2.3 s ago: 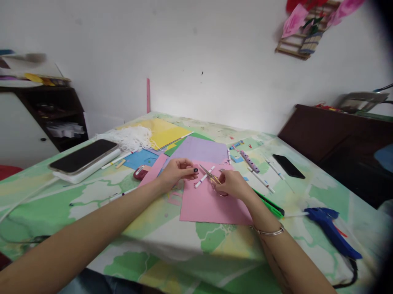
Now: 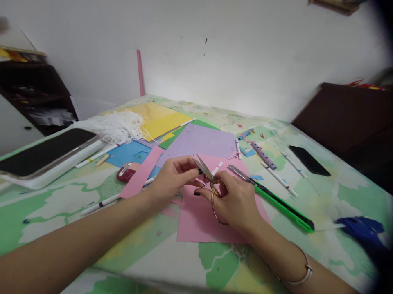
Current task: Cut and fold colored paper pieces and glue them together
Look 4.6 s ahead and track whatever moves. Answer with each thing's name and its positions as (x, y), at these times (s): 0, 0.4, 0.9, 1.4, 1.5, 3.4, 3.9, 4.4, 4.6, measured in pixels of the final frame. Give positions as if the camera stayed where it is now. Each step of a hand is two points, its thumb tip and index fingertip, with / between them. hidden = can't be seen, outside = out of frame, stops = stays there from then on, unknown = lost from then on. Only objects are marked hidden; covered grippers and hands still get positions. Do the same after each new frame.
gold-handled scissors: (214, 184) (213, 185) (213, 188) (213, 188) (214, 188) (242, 178) stops
small pink paper cutout: (203, 171) (202, 172) (200, 173) (199, 174) (199, 174) (176, 167) (176, 169) (179, 180) (181, 185)
left hand: (204, 171)/(208, 171) (200, 174)/(205, 173) (199, 175)/(203, 174) (199, 175)/(201, 173) (200, 175)/(200, 173) (171, 163)/(174, 159) (175, 173)/(172, 163) (179, 185)/(174, 168) (181, 190)/(177, 171)

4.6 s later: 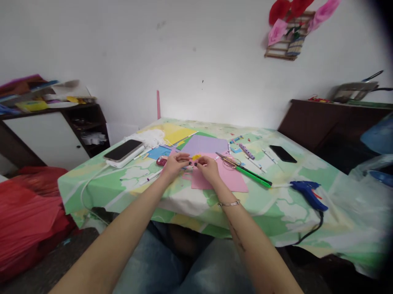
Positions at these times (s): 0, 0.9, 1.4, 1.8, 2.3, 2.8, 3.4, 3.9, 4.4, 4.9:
small pink paper cutout: (193, 163) (191, 162) (194, 162) (195, 163) (192, 164) (194, 163) (195, 165) (192, 161) (192, 160) (192, 149)
left hand: (193, 162)/(190, 156) (189, 163)/(189, 156) (192, 164)/(192, 158) (193, 165)/(192, 158) (189, 165)/(192, 158) (192, 164)/(191, 157) (197, 167)/(195, 164) (194, 163)/(193, 161) (192, 161)/(192, 160) (192, 149)/(191, 150)
right hand: (195, 163)/(195, 162) (200, 166)/(197, 162) (200, 166)/(198, 161) (200, 164)/(198, 160) (198, 166)/(196, 162) (199, 162)/(197, 161) (195, 167)/(194, 165) (210, 161)/(207, 159) (229, 162)/(228, 161) (227, 160)/(229, 156)

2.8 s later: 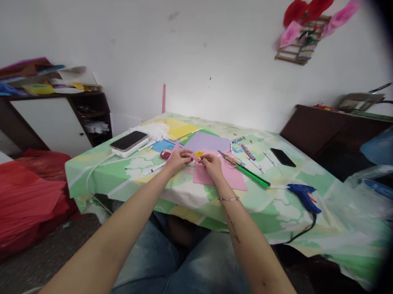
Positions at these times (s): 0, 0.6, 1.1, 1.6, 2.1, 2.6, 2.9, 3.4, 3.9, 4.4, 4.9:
gold-handled scissors: (230, 159) (230, 159) (230, 159) (228, 157) (226, 156) (217, 147) (215, 151) (221, 152) (217, 162) (217, 162) (224, 156)
small pink paper cutout: (196, 158) (197, 160) (195, 157) (195, 156) (196, 145) (203, 139) (204, 145) (206, 146) (205, 146) (206, 147) (203, 148)
left hand: (194, 160)/(194, 153) (200, 163)/(198, 160) (197, 159)/(196, 157) (195, 156)/(195, 156) (196, 145)/(194, 147) (204, 139)/(203, 141) (206, 147)/(205, 144) (206, 147)/(206, 147) (206, 145)/(205, 146) (206, 147)/(206, 147) (199, 141)/(204, 144)
right hand: (202, 158)/(200, 157) (197, 163)/(197, 161) (212, 159)/(209, 156) (230, 160)/(229, 160) (228, 159)/(230, 155) (211, 146)/(213, 146) (209, 151)/(211, 153) (215, 150)/(216, 154) (209, 161)/(216, 162) (210, 160)/(214, 162) (219, 155)/(220, 154)

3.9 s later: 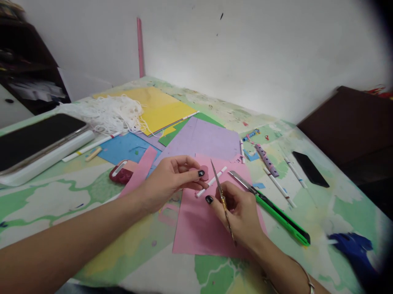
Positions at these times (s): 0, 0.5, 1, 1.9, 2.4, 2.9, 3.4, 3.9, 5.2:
gold-handled scissors: (223, 203) (225, 203) (235, 180) (253, 169) (259, 168) (263, 171) (254, 203) (243, 224) (243, 224)
small pink paper cutout: (204, 172) (205, 175) (198, 171) (191, 159) (187, 173) (154, 213) (193, 200) (185, 189) (146, 132)
green utility knife: (272, 210) (272, 210) (272, 210) (272, 210) (272, 210) (272, 210) (272, 210) (262, 199) hidden
left hand: (206, 173)/(204, 172) (205, 174)/(205, 174) (190, 153)/(201, 162) (190, 165)/(195, 153) (192, 179)/(190, 161) (158, 225)/(155, 201) (195, 210)/(197, 196) (183, 195)/(191, 186) (150, 138)/(145, 126)
right hand: (208, 200)/(222, 206) (210, 200)/(220, 205) (228, 182)/(229, 176) (254, 174)/(258, 167) (262, 174)/(264, 166) (264, 177)/(265, 168) (252, 210)/(251, 199) (263, 205)/(260, 198) (205, 171)/(203, 157)

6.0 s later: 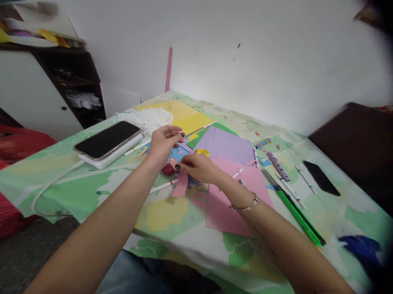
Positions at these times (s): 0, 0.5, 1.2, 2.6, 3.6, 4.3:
small pink paper cutout: (183, 133) (214, 162) (231, 174) (223, 172) hidden hidden
pink paper strip: (182, 180) (239, 187) (248, 195) (248, 179) stops
left hand: (187, 136)/(183, 131) (219, 168)/(216, 157) (237, 179)/(233, 171) (220, 169)/(217, 163) (238, 184)/(240, 179) (245, 176)/(241, 182)
right hand: (180, 166)/(183, 170) (236, 181)/(235, 162) (242, 177)/(237, 180) (249, 176)/(249, 169) (252, 174)/(245, 173) (249, 181)/(248, 179)

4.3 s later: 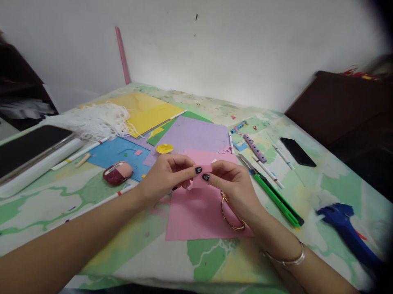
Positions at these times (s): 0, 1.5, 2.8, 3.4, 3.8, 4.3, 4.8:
pink paper strip: (201, 176) (201, 179) (201, 180) (202, 184) (202, 185) (198, 176) (181, 159)
left hand: (202, 169)/(199, 177) (201, 172)/(199, 179) (200, 172)/(199, 179) (202, 179)/(200, 187) (199, 177)/(197, 188) (202, 169)/(197, 175) (174, 137)/(171, 143)
right hand: (206, 175)/(206, 172) (208, 170)/(205, 173) (206, 171)/(204, 173) (205, 174)/(203, 179) (207, 175)/(202, 180) (215, 166)/(212, 168) (230, 169)/(233, 174)

